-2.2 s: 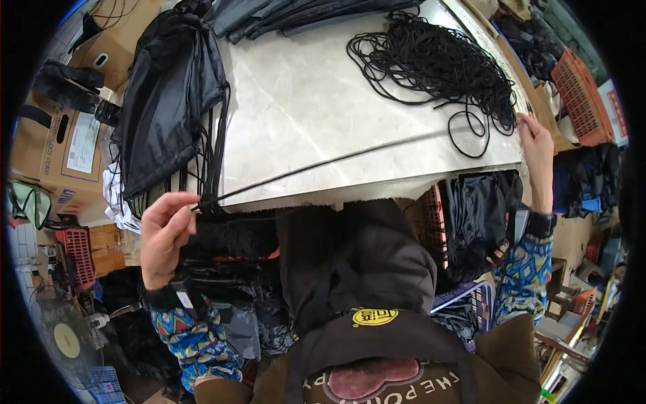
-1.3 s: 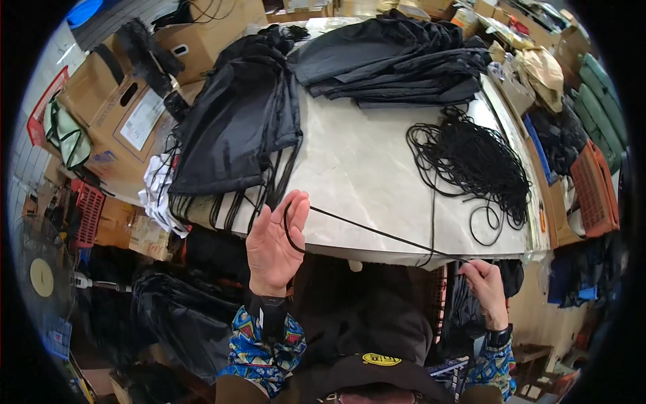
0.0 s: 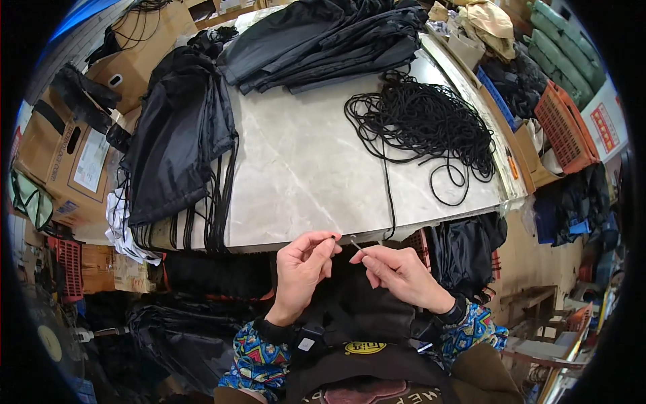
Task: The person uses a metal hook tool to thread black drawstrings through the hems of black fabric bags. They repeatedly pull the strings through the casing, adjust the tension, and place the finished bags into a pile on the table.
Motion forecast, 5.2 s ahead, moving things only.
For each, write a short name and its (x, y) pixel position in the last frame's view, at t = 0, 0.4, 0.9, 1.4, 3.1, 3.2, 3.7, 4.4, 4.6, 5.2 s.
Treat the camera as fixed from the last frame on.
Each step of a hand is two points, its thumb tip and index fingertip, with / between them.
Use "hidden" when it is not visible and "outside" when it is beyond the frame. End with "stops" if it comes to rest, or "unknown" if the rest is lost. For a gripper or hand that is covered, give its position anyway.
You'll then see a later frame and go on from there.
metal hook threading tool: (359, 249) (355, 257) (356, 260) (355, 267) (354, 238) (356, 240) (354, 253) (486, 228) (470, 195) (440, 204)
black drawstring: (390, 227) (391, 228) (391, 231) (391, 231) (393, 228) (392, 227) (391, 233) (420, 207) (366, 206) (376, 225)
left hand: (329, 240)/(336, 234) (339, 250)/(345, 242) (339, 256)/(339, 235) (341, 263)/(341, 235) (329, 243)/(331, 236) (329, 243)/(331, 236) (331, 248)/(337, 245) (409, 188)/(409, 184) (323, 69)/(326, 72) (300, 68)/(303, 67)
right hand: (367, 260)/(356, 262) (365, 262)/(352, 276) (364, 263)/(355, 279) (365, 270)/(357, 288) (369, 254)/(355, 243) (369, 256)/(353, 248) (362, 263)/(351, 259) (481, 253)/(468, 249) (476, 193)/(465, 208) (446, 202)/(436, 204)

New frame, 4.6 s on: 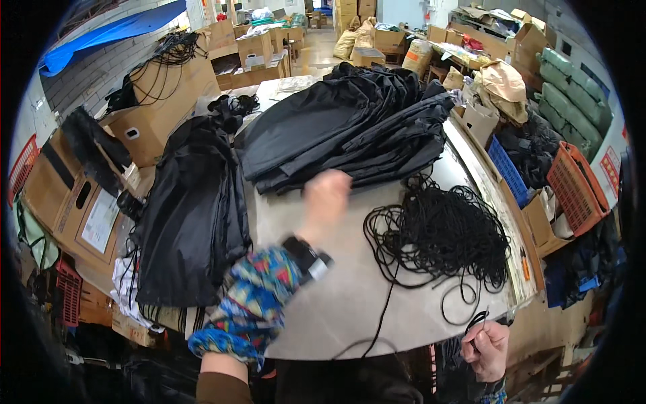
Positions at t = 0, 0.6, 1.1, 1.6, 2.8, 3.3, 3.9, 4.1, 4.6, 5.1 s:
metal hook threading tool: (476, 329) (448, 322) (438, 352) (412, 365) (405, 358) (397, 347) (412, 345) (413, 361) (408, 369) (412, 356)
black drawstring: (376, 338) (384, 341) (377, 350) (377, 352) (397, 347) (393, 339) (406, 335) (405, 352) (400, 357) (393, 348)
black fabric bag: (308, 116) (322, 134) (382, 268) (379, 252) (407, 268) (425, 272) (422, 272) (422, 273) (423, 275) (390, 256)
left hand: (345, 181)/(347, 182) (321, 180)/(324, 178) (308, 347)/(304, 344) (302, 315)/(279, 301) (350, 337)/(343, 340) (391, 350)/(389, 355) (383, 344)/(387, 351) (381, 340)/(381, 348) (386, 342)/(386, 349) (352, 326)/(356, 334)
right hand: (481, 330)/(469, 340) (454, 319)/(444, 321) (443, 355)/(432, 356) (416, 370)/(406, 370) (408, 367)/(398, 365) (383, 359)/(390, 356) (404, 352)/(405, 345) (417, 367)/(415, 360) (410, 374)/(413, 367) (448, 375)/(449, 366)

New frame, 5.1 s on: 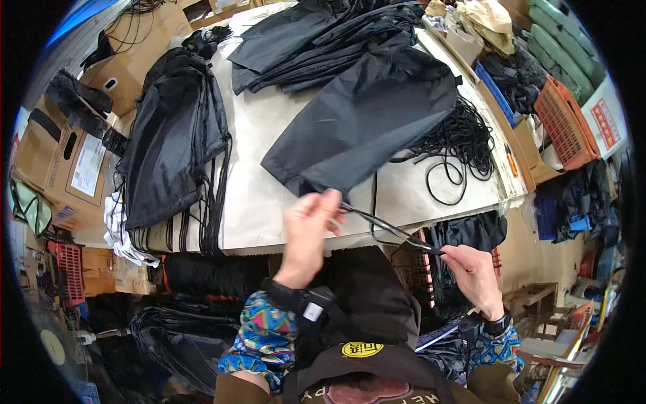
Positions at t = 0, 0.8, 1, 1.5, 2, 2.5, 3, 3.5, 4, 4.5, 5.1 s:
metal hook threading tool: (404, 238) (314, 179) (301, 159) (498, 211) (440, 232) (379, 249) (383, 258) (381, 259) (397, 254) (359, 229) (313, 166)
black drawstring: (382, 228) (383, 240) (370, 233) (468, 210) (251, 130) (255, 130) (254, 130) (246, 133) (244, 131) (255, 167) (265, 137)
black fabric bag: (363, 119) (376, 137) (374, 126) (381, 135) (335, 154) (342, 155) (343, 150) (337, 150) (330, 152) (355, 156) (368, 140)
left hand: (332, 193)/(338, 205) (380, 236)/(370, 252) (355, 206)/(347, 210) (319, 224)/(329, 214) (268, 238)/(274, 223) (359, 249)/(355, 247) (349, 235)/(357, 236) (352, 238)/(355, 237) (366, 241)/(368, 248) (377, 241)/(378, 250) (376, 219)/(376, 209)
right hand: (446, 262)/(445, 251) (389, 238)/(381, 250) (371, 241)/(367, 242) (513, 203)/(495, 195) (459, 238)/(448, 243) (369, 253)/(368, 244) (383, 265)/(381, 252) (381, 264)/(377, 251) (413, 264)/(409, 254) (412, 257)/(412, 250) (398, 252)/(398, 253)

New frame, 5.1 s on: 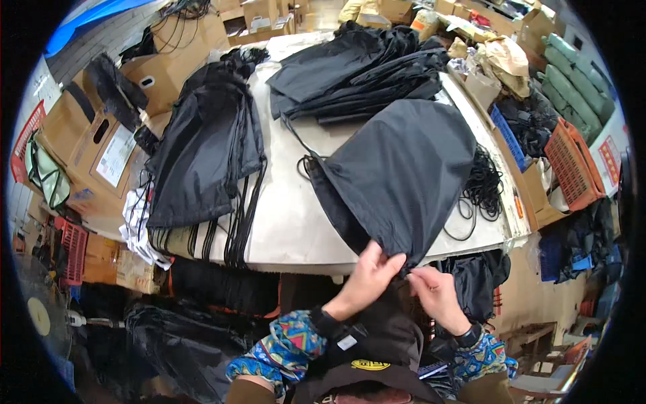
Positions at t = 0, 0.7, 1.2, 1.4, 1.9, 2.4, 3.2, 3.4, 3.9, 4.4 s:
metal hook threading tool: (343, 197) hidden (596, 250) (530, 227) (458, 241) (500, 213) (421, 248) (413, 244) (523, 204) (416, 235)
black drawstring: (302, 165) (527, 242) (465, 221) (478, 230) (430, 253) (414, 242) (414, 240) (409, 243) (300, 234) (318, 236)
black fabric bag: (399, 180) (458, 187) (402, 150) (403, 168) (389, 178) stops
left hand: (396, 248)/(395, 239) (384, 242)/(381, 246) (335, 198)/(353, 185) (339, 202)/(367, 200) (411, 255)/(414, 246) (374, 241)/(375, 236) (382, 246)/(382, 223) (393, 262)/(398, 256) (284, 300)/(296, 295) (297, 194)/(300, 181)

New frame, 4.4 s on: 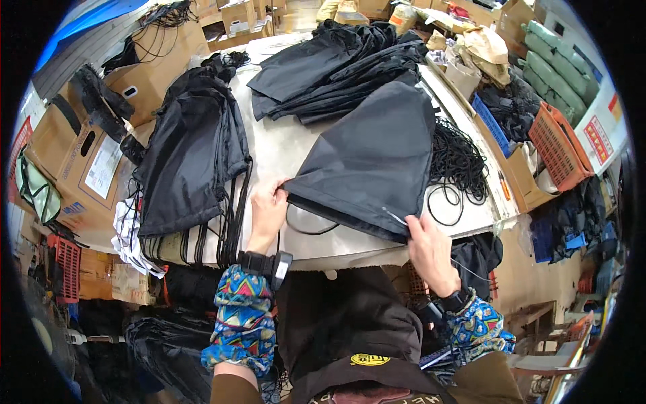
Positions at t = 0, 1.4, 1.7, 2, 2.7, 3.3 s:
metal hook threading tool: (406, 223) (364, 248) (402, 232) (420, 183) (438, 214) (393, 279)
black drawstring: (308, 231) (247, 180) stops
black fabric bag: (371, 164) (367, 167) (367, 167) (358, 154) (341, 165) (341, 165)
black drawstring: hidden hidden hidden (421, 190) (432, 215) (373, 235)
left hand: (284, 191)/(287, 178) (345, 226)/(355, 229) (375, 244)/(377, 220) (348, 215)/(348, 200) (389, 227)/(395, 220) (363, 271)/(368, 265)
right hand: (416, 235)/(413, 221) (375, 263)/(370, 248) (410, 241)/(401, 234) (427, 199)/(426, 194) (434, 228)/(421, 231) (396, 293)/(379, 283)

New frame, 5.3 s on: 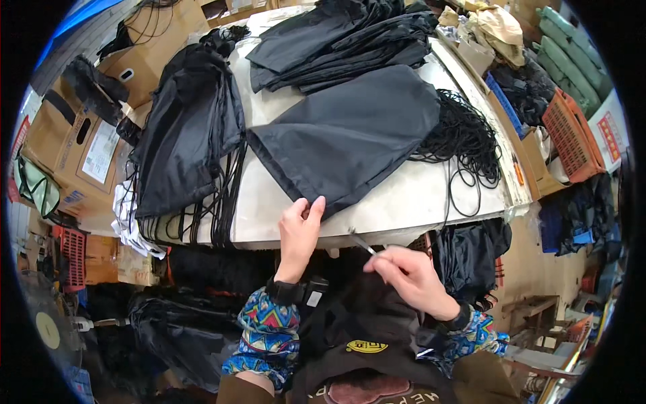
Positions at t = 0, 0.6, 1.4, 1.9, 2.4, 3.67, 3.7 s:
metal hook threading tool: (371, 252) (388, 218) (418, 258) (424, 240) (372, 206) (585, 284) (584, 296)
black drawstring: (240, 162) (240, 162) (240, 162) (240, 162) (240, 162) (348, 167) (344, 165)
black fabric bag: (343, 139) (365, 147) (364, 148) (381, 160) (391, 147) (413, 142) (409, 140)
black drawstring: (445, 220) (453, 208) (454, 215) (454, 210) (457, 221) (512, 246) (497, 248)
left hand: (320, 201)/(316, 211) (362, 216)/(367, 225) (375, 218)/(376, 228) (414, 230)/(414, 240) (383, 207)/(389, 227) (336, 191)/(335, 188) (325, 183)/(325, 179)
right hand: (376, 269)/(370, 265) (389, 233)/(392, 224) (398, 251)/(400, 243) (431, 250)/(426, 237) (436, 244)/(434, 236) (596, 281)/(595, 276) (597, 298)/(597, 294)

